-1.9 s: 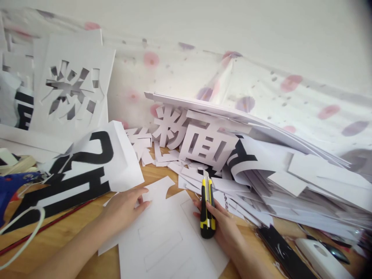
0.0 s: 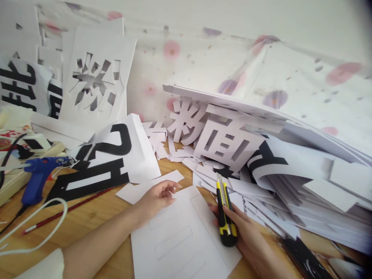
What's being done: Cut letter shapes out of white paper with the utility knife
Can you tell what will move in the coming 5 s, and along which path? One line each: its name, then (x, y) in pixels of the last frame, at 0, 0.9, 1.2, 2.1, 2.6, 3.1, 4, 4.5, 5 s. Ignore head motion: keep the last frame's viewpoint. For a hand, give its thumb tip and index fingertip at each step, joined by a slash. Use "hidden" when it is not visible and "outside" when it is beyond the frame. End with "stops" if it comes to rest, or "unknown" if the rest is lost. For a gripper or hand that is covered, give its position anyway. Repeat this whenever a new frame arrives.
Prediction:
yellow and black utility knife: (226, 212) (209, 224) (209, 223) (207, 222) (207, 223) (207, 223) (206, 222) stops
left hand: (175, 201)/(180, 188) (184, 219)/(185, 196) unknown
right hand: (221, 205)/(218, 202) (216, 233)/(204, 208) (215, 234)/(203, 208) (216, 233)/(202, 210) (215, 234)/(202, 210) (216, 234)/(203, 209) (215, 233)/(203, 209) (215, 233)/(203, 210) (217, 228)/(202, 207)

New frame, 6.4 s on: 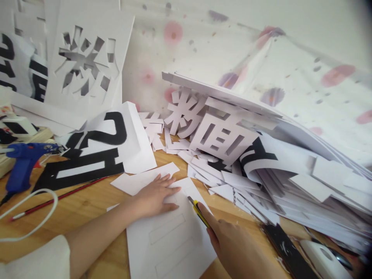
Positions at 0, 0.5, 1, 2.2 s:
yellow and black utility knife: (201, 215) (203, 218) (205, 223) (208, 230)
right hand: (207, 227)/(198, 207) (217, 231)/(200, 207) (218, 237)/(202, 213) (223, 252)/(204, 221)

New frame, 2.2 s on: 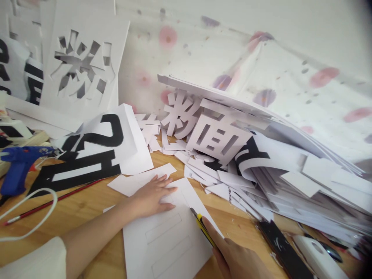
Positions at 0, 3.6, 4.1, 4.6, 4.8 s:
yellow and black utility knife: (205, 229) hidden hidden (209, 227) (199, 212)

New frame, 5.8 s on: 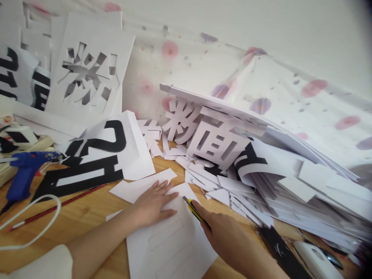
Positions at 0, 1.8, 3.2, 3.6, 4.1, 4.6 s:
yellow and black utility knife: (198, 214) (244, 234) (241, 229) stops
white sheet with pencilled character outline: (165, 231) (166, 232) (154, 224) (155, 226) (152, 226) (152, 227)
rectangular white paper strip: hidden hidden hidden (195, 226) (200, 224) (202, 173)
left hand: (178, 212)/(179, 193) (175, 208)/(176, 192) (166, 190)/(172, 184) (166, 188)/(172, 185) (166, 187)/(169, 192) (167, 190)/(171, 194)
right hand: (206, 220)/(193, 202) (252, 247)/(237, 230) (187, 205)/(177, 201) (187, 206)/(179, 199) (192, 205)/(188, 202) (216, 179)/(213, 184)

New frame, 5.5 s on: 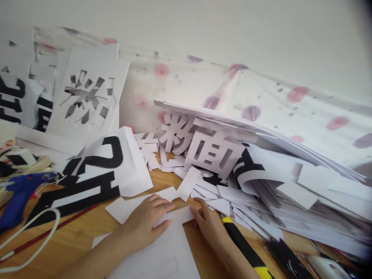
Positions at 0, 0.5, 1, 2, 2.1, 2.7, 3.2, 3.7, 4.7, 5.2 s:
yellow and black utility knife: (243, 246) (237, 235) (217, 235) (203, 233) (203, 235) (195, 209) (190, 204) (189, 206) (187, 208) (186, 208)
white sheet with pencilled character outline: (155, 246) (151, 239) (148, 242) (145, 241) (144, 242) (147, 240) (150, 232) (150, 232) (149, 233) (149, 237)
left hand: (170, 219)/(178, 209) (178, 257)/(188, 221) (186, 254)/(189, 223) (168, 263)/(177, 223) (163, 258)/(176, 222) (173, 259)/(180, 222) (179, 231)/(182, 211) (179, 230)/(186, 214) stops
right hand: (192, 206)/(191, 204) (227, 225)/(232, 223) (209, 221)/(205, 223) (197, 219)/(198, 221) (197, 219)/(198, 221) (200, 212)/(192, 205) (198, 212)/(190, 200) (202, 216)/(188, 202) (202, 219)/(186, 204) (203, 221)/(185, 211)

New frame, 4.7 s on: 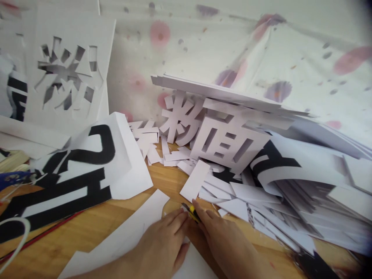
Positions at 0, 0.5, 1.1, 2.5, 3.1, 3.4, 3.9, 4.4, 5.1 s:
yellow and black utility knife: (195, 214) (194, 214) (195, 214) (206, 229) (216, 221) (230, 225) (240, 234) stops
white sheet with pencilled character outline: (146, 248) (146, 251) (145, 252) (147, 251) (147, 249) (148, 252) (150, 254) (154, 250) (153, 246)
left hand: (185, 242)/(193, 220) (184, 243)/(191, 220) (185, 239)/(191, 220) (184, 239)/(191, 220) (183, 235)/(185, 209) (177, 240)/(195, 220) (185, 248)/(202, 222) (181, 242)/(205, 219) (184, 241)/(199, 220)
right hand: (214, 227)/(193, 206) (215, 231)/(191, 215) (218, 232)/(196, 207) (223, 242)/(201, 217) (227, 229)/(211, 208) (211, 222)/(204, 214) (199, 223)/(198, 231) (204, 219)/(198, 224) (223, 219)/(218, 239)

